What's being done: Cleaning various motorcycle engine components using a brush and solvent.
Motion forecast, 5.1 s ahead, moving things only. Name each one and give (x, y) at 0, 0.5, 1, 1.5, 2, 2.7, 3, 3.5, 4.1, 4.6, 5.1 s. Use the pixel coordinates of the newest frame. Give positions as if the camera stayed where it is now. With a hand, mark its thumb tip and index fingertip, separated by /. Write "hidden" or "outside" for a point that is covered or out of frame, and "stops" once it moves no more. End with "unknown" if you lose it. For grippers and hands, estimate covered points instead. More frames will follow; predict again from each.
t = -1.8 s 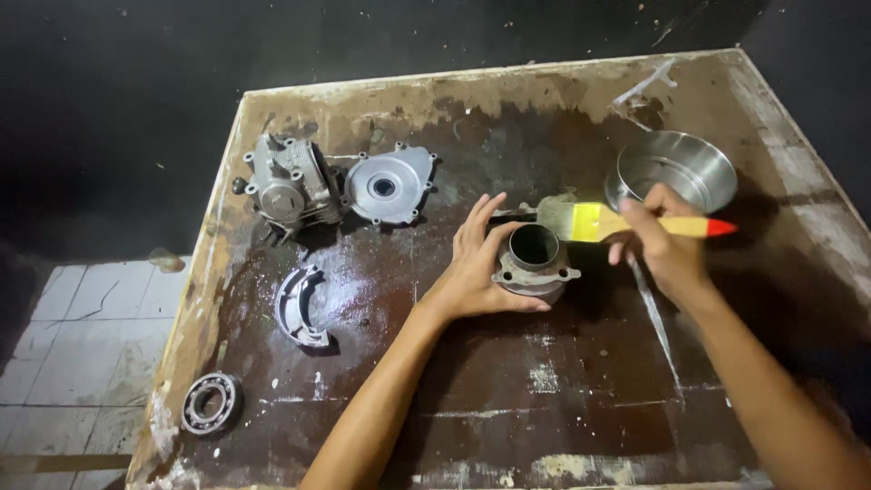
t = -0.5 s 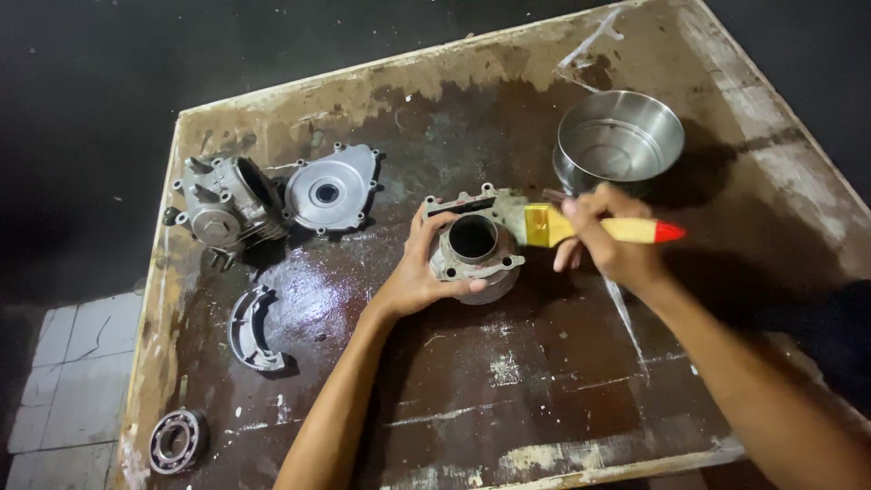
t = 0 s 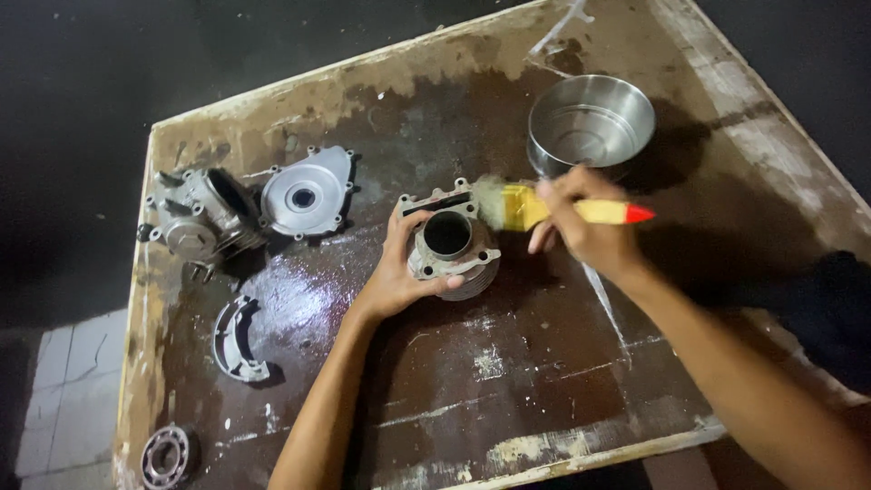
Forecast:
yellow paintbrush with red tip: (561, 210) (642, 100) (615, 98) (562, 180) (570, 178) (560, 206) (563, 201) (557, 196) (565, 205) (569, 192) (585, 179)
right hand: (543, 192)/(551, 208) (634, 72)/(647, 97) (614, 71)/(620, 90) (545, 165)/(559, 186) (545, 163)/(555, 186) (537, 179)/(546, 199) (539, 182)/(552, 202) (543, 169)/(561, 189) (544, 176)/(563, 202) (550, 170)/(571, 195) (560, 160)/(579, 183)

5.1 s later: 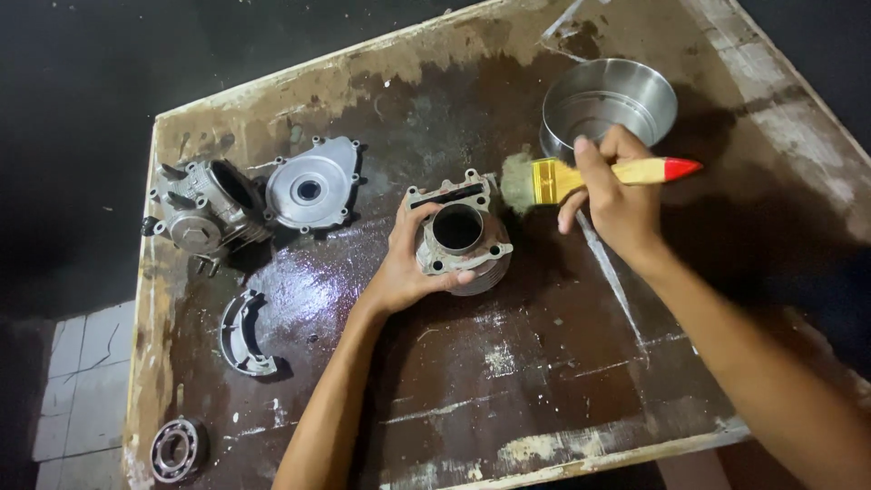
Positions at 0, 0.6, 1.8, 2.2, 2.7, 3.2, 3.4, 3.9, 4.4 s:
yellow paintbrush with red tip: (596, 177) (588, 185) (579, 148) (527, 151) (527, 165) (524, 156) (526, 152) (501, 145) (508, 176)
finned metal engine cylinder block: (459, 237) (462, 238) (466, 240) (466, 245) (463, 260) (463, 248) (468, 227) (458, 218) (451, 233)
left hand: (467, 281)/(439, 206) (470, 283)/(445, 209) (472, 290)/(447, 217) (469, 290)/(453, 212) (445, 292)/(446, 210) (430, 222)/(442, 193) (435, 194)/(459, 187) (417, 170)/(432, 160) (392, 179)/(428, 186)
right hand: (570, 157)/(590, 181) (567, 162)/(581, 186) (618, 117)/(577, 108) (564, 122)/(520, 116) (563, 130)/(519, 120) (563, 118)/(518, 107) (557, 119)/(519, 105) (525, 110)/(497, 94) (539, 146)/(507, 153)

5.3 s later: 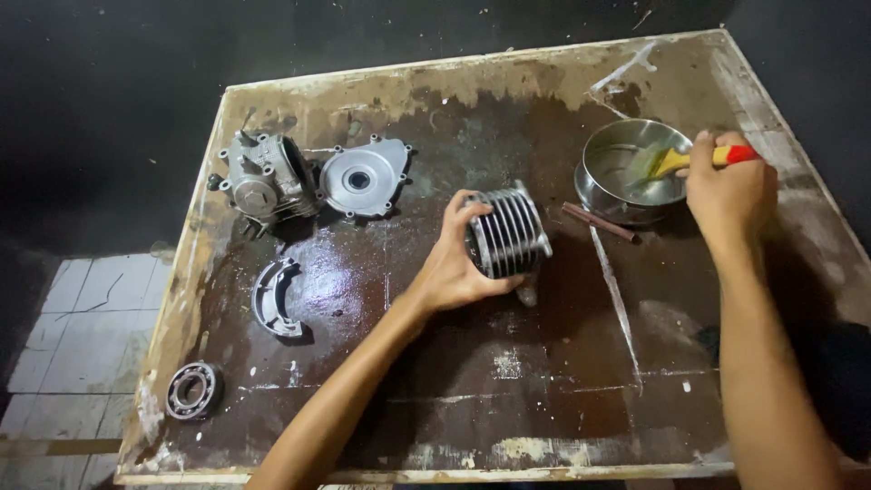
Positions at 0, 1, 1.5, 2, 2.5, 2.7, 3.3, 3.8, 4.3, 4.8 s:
yellow paintbrush with red tip: (685, 161) (630, 228) (618, 245) (621, 243) (596, 219) (602, 210) (638, 216) (648, 230) (663, 221) (736, 120)
left hand: (513, 285)/(484, 204) (519, 283)/(495, 194) (522, 284)/(495, 193) (521, 284)/(489, 194) (521, 286)/(488, 187) (522, 286)/(486, 185) (520, 281)/(487, 186) (526, 273)/(485, 181) (522, 280)/(483, 184) (523, 280)/(477, 187)
right hand: (700, 133)/(706, 153) (656, 200)/(626, 225) (642, 219)/(620, 238) (598, 217)/(609, 224) (566, 180)/(581, 206) (565, 182)/(577, 212) (620, 192)/(637, 221) (622, 205)/(639, 229) (629, 199)/(643, 224) (724, 93)/(730, 117)

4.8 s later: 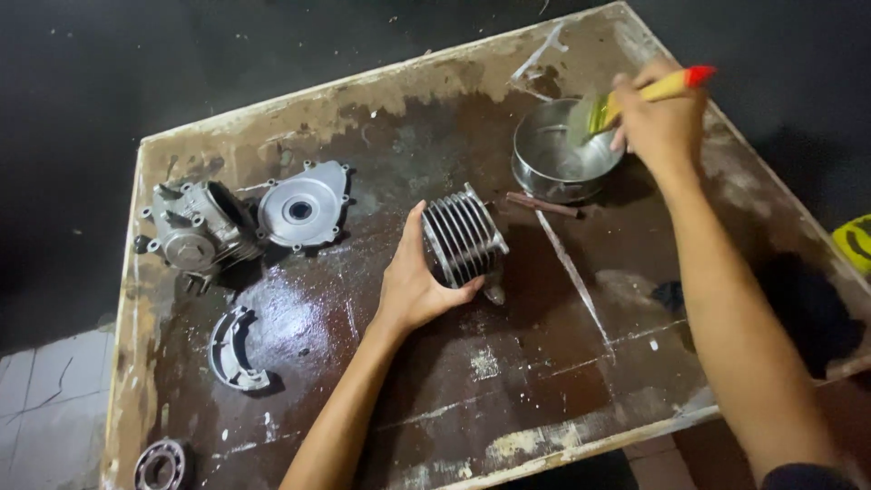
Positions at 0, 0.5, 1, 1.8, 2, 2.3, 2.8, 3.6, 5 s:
yellow paintbrush with red tip: (637, 97) (609, 118) (558, 215) (560, 243) (547, 244) (544, 252) (552, 230) (570, 226) (560, 225)
finned metal engine cylinder block: (464, 241) (462, 242) (460, 240) (459, 236) (456, 235) (458, 232) (458, 238) (453, 239) (438, 244)
left hand: (476, 283)/(414, 200) (474, 286)/(414, 203) (478, 281)/(420, 196) (476, 283)/(419, 197) (479, 284)/(422, 198) (476, 283)/(418, 196) (477, 281)/(417, 194) (464, 287)/(418, 192) (436, 258)/(418, 192)
right hand: (621, 74)/(631, 94) (596, 97)/(606, 111) (529, 197)/(548, 214) (527, 222)/(542, 240) (522, 216)/(543, 236) (520, 227)/(536, 246) (528, 214)/(544, 232) (535, 201)/(561, 223) (529, 210)/(538, 221)

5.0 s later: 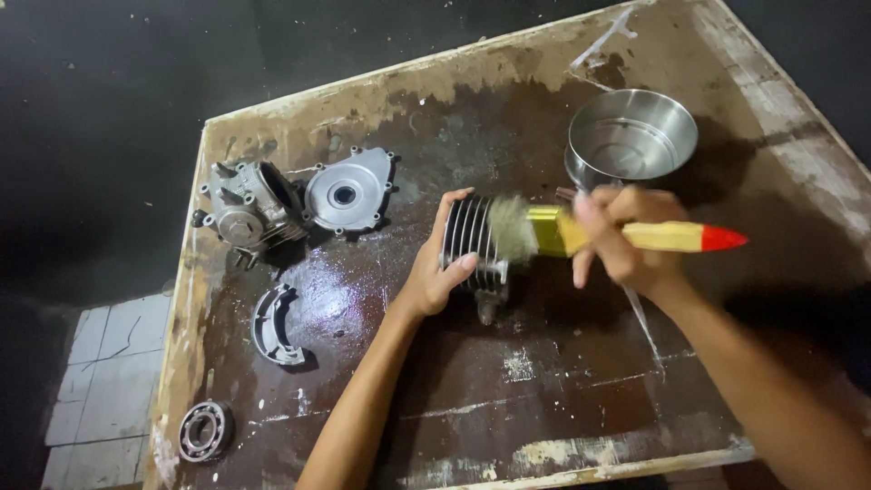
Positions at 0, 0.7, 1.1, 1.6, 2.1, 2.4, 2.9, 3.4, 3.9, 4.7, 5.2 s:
yellow paintbrush with red tip: (612, 234) (614, 234) (611, 237) (616, 235) (625, 216) (619, 215) (636, 201) (633, 211) (624, 193) (624, 213) (637, 216)
left hand: (474, 259)/(460, 189) (473, 261)/(459, 191) (472, 265)/(457, 194) (474, 262)/(458, 193) (480, 266)/(459, 194) (490, 269)/(454, 194) (493, 275)/(452, 195) (487, 270)/(447, 194) stops
right hand: (578, 216)/(587, 228) (587, 204)/(612, 225) (587, 206)/(612, 227) (590, 212)/(616, 235) (596, 200)/(614, 222) (594, 193)/(619, 218) (607, 175)/(630, 191) (600, 187)/(630, 207) (596, 170)/(620, 190) (593, 191)/(618, 209) (606, 188)/(621, 208)

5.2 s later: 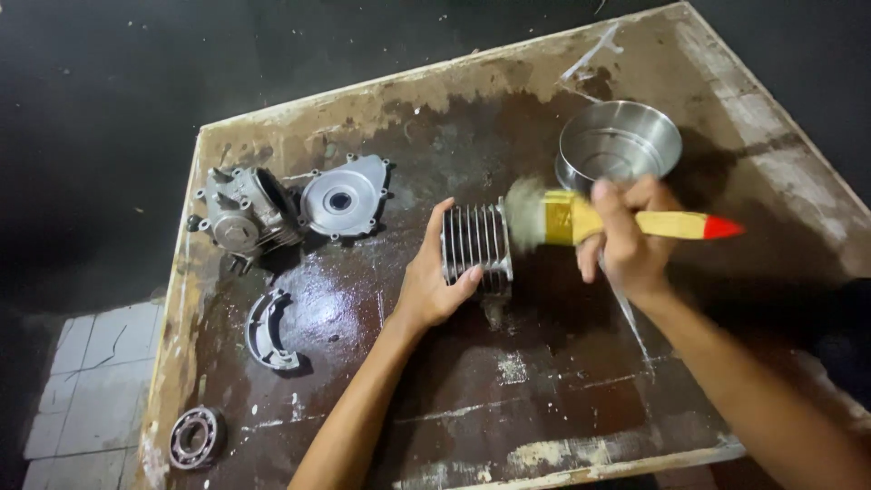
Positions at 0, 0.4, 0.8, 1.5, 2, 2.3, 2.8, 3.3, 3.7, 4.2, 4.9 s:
yellow paintbrush with red tip: (621, 220) (595, 234) (585, 256) (594, 227) (596, 219) (596, 215) (597, 196) (606, 201) (692, 138) (677, 134) (576, 203)
left hand: (479, 270)/(441, 200) (478, 269)/(441, 198) (479, 268)/(440, 197) (490, 306)/(441, 196) (478, 293)/(447, 198) (478, 276)/(452, 208) (470, 253)/(463, 204) (452, 239)/(465, 230) (446, 244)/(429, 215) (497, 296)/(440, 227) (483, 296)/(432, 230)
right hand: (591, 194)/(606, 213) (579, 209)/(596, 224) (564, 222)/(587, 235) (571, 208)/(593, 222) (582, 192)/(605, 210) (585, 186)/(606, 205) (591, 170)/(608, 185) (593, 177)/(614, 191) (675, 110)/(688, 122) (675, 127)/(689, 134) (581, 188)/(591, 197)

